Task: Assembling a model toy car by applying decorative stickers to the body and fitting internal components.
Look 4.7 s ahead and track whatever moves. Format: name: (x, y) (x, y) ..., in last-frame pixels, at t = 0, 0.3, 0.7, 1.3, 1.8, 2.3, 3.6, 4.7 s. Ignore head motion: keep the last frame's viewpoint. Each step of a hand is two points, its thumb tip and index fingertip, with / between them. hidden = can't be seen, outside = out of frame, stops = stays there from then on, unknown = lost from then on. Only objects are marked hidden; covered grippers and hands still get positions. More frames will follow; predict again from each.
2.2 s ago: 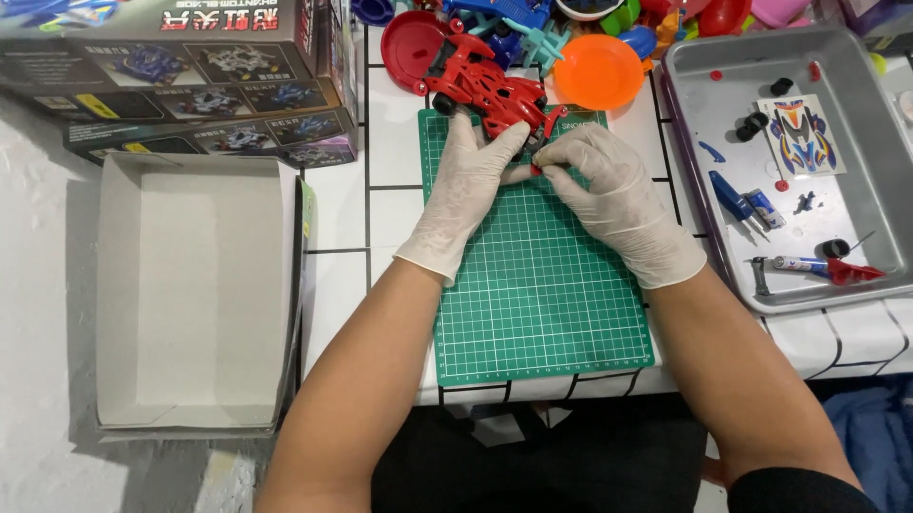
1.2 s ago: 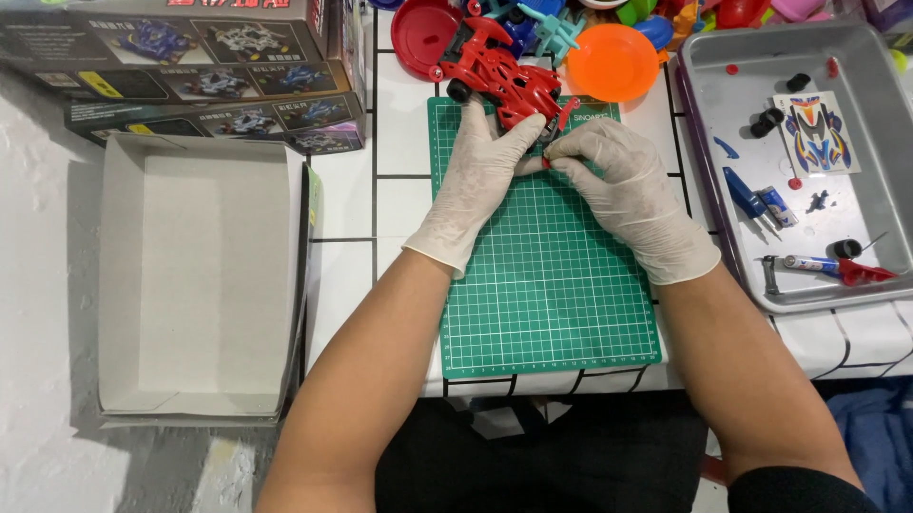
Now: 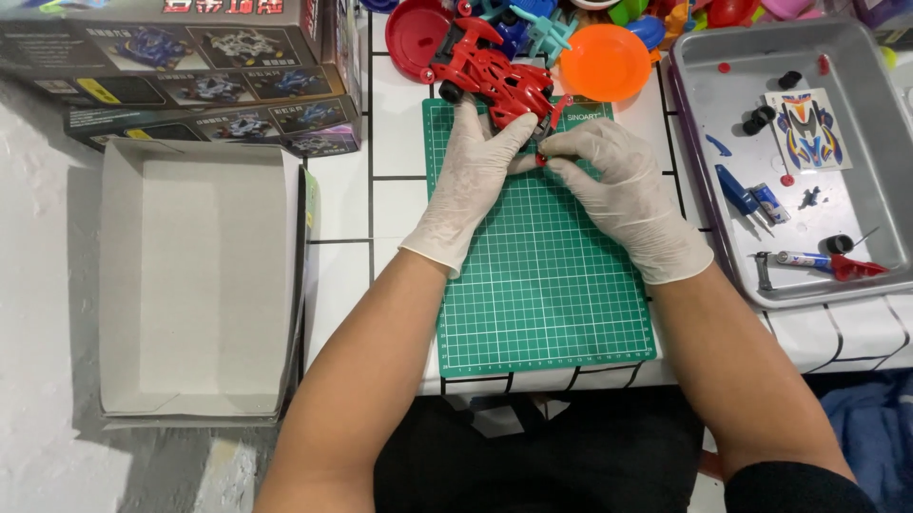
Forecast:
red model toy car: (496, 83) (500, 83) (496, 81) (498, 80) (499, 82) (499, 83) (499, 85) (470, 78)
left hand: (531, 112)/(508, 87) (535, 117)/(474, 73) (532, 118)/(472, 74) (533, 118)/(475, 72) (536, 118)/(478, 72) (534, 120)/(475, 73) (525, 109)/(489, 65) (499, 89)/(461, 58)
right hand: (548, 161)/(545, 147) (542, 161)/(539, 151) (543, 160)/(544, 153) (543, 161)/(545, 155) (551, 157)/(546, 148) (543, 161)/(544, 154) (622, 119)/(611, 78) (559, 172)/(533, 144)

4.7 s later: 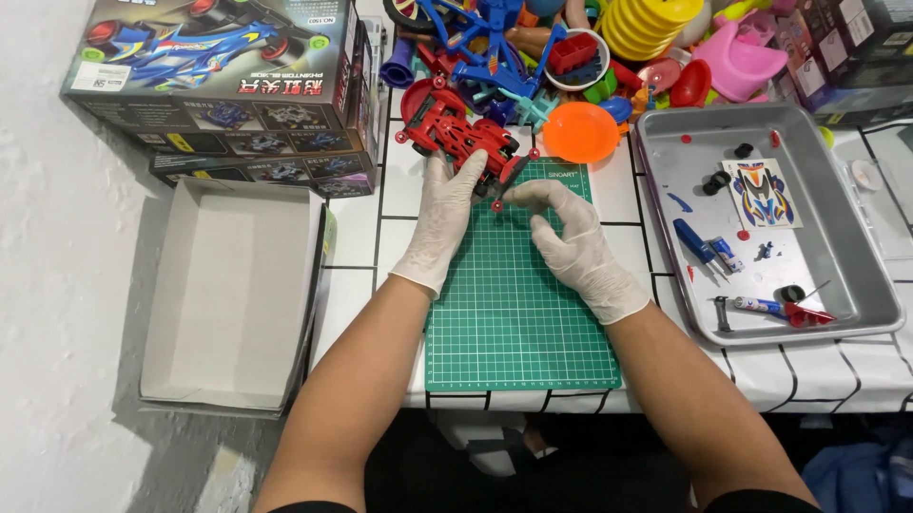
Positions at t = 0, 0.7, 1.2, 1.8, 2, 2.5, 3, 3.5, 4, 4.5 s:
red model toy car: (465, 141) (530, 185) (537, 202) (546, 209) (547, 208) (454, 131) (455, 134) (462, 144) stops
left hand: (487, 151)/(459, 125) (541, 213)/(540, 173) (551, 231)/(551, 197) (552, 242)/(553, 208) (552, 240)/(553, 207) (467, 141)/(448, 118) (468, 146)/(448, 122) (473, 144)/(464, 132) (478, 147)/(471, 139) (480, 146)/(473, 135)
right hand: (533, 219)/(510, 195) (593, 176)/(590, 148) (591, 181)/(600, 125) (564, 184)/(568, 117) (567, 184)/(561, 134) (572, 191)/(567, 132) (560, 190)/(543, 149) (542, 199)/(543, 157) (535, 199)/(548, 179) (558, 194)/(550, 164)

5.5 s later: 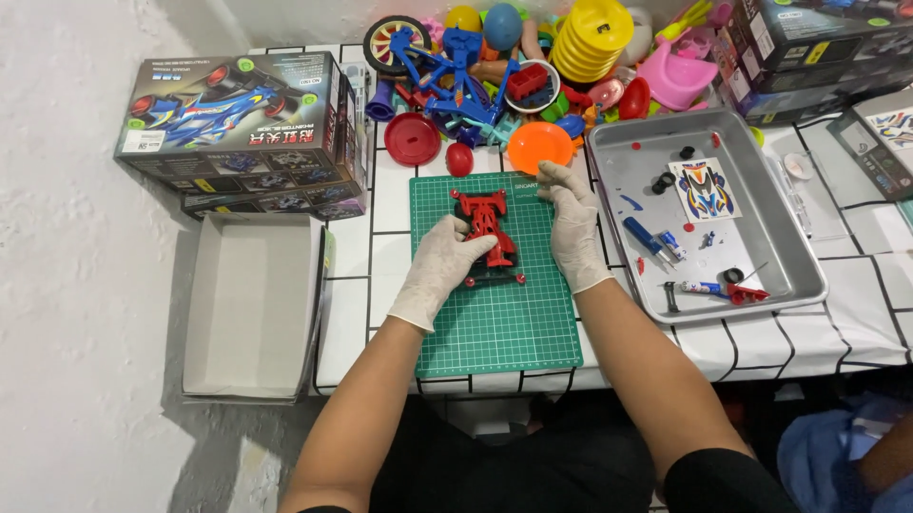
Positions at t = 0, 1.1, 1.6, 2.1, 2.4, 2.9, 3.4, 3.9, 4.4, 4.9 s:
left hand: (504, 242)/(472, 231) (542, 266)/(539, 278) (554, 287)/(546, 285) (588, 347)/(567, 336) (566, 309)/(572, 294) (578, 314)/(572, 308) (565, 314)/(560, 310) (561, 310)/(561, 311) (584, 360)/(585, 372) (585, 368)/(565, 339)
right hand: (548, 190)/(540, 163) (520, 301)/(526, 219) (523, 317)/(531, 222) (510, 260)/(553, 196) (494, 259)/(537, 183) (505, 259)/(527, 194) (504, 272)/(517, 210) (504, 274)/(510, 212) (476, 250)/(502, 188) (567, 191)/(606, 144)

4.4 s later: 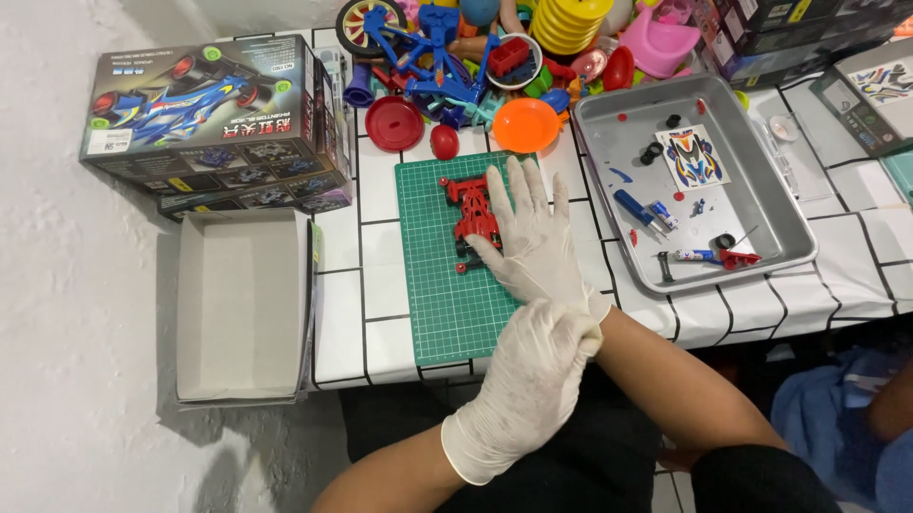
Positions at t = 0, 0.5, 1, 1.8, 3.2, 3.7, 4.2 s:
left hand: (584, 337)/(586, 349) (586, 345)/(565, 317) (591, 353)/(592, 356) (364, 222)/(404, 148) (689, 440)/(673, 331) (497, 386)/(509, 389) (508, 388)/(615, 391)
right hand: (468, 234)/(490, 168) (558, 166)/(595, 115) (636, 154)/(594, 120) (457, 347)/(461, 339) (536, 313)/(544, 286) (503, 463)/(564, 408) unknown

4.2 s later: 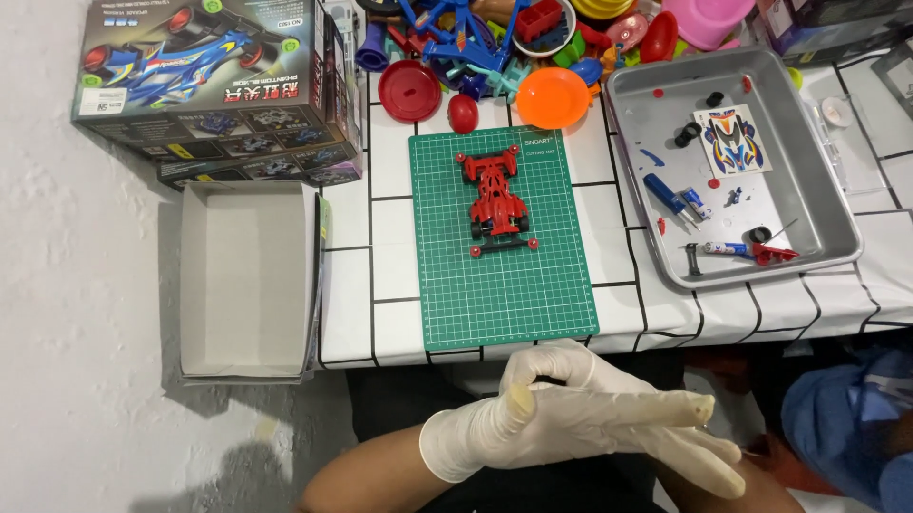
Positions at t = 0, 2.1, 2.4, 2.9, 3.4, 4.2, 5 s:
red model toy car: (495, 197) (495, 197) (495, 197) (495, 197) (495, 194) (502, 197) (485, 225)
left hand: (521, 395)/(636, 402) (463, 252)/(451, 275) (396, 196)/(430, 162) (455, 184)/(453, 184) (486, 201)/(470, 202) (497, 204)/(481, 190) (507, 227)/(498, 203)

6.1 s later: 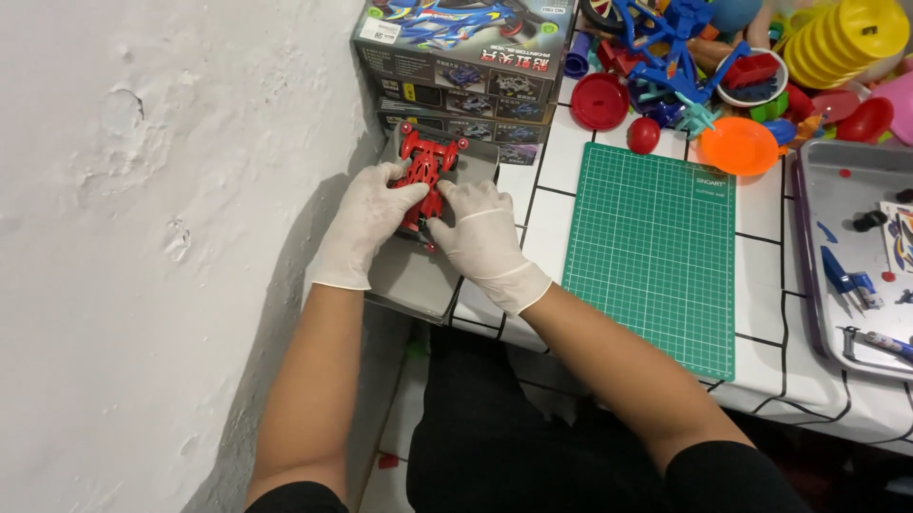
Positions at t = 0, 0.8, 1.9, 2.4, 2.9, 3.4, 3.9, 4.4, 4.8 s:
red model toy car: (422, 181) (425, 184) (405, 237) stops
colorful sticker sheet: (899, 237) (899, 237) (906, 236) (900, 242) (816, 214) (507, 220) (458, 212) (450, 216) (449, 217)
left hand: (436, 189)/(418, 177) (426, 204)/(396, 190) (688, 226)/(673, 205) (757, 269)/(740, 255) (742, 243)/(726, 209) (435, 202)/(421, 183) (375, 214)/(359, 191) (377, 219)/(371, 220) (371, 216)/(369, 222)
right hand: (431, 223)/(439, 186) (445, 234)/(444, 198) (867, 239)/outside outside (844, 230)/(852, 215) (531, 217)/(535, 201) (476, 203)/(487, 162) (462, 206)/(469, 167) (478, 210)/(474, 187)

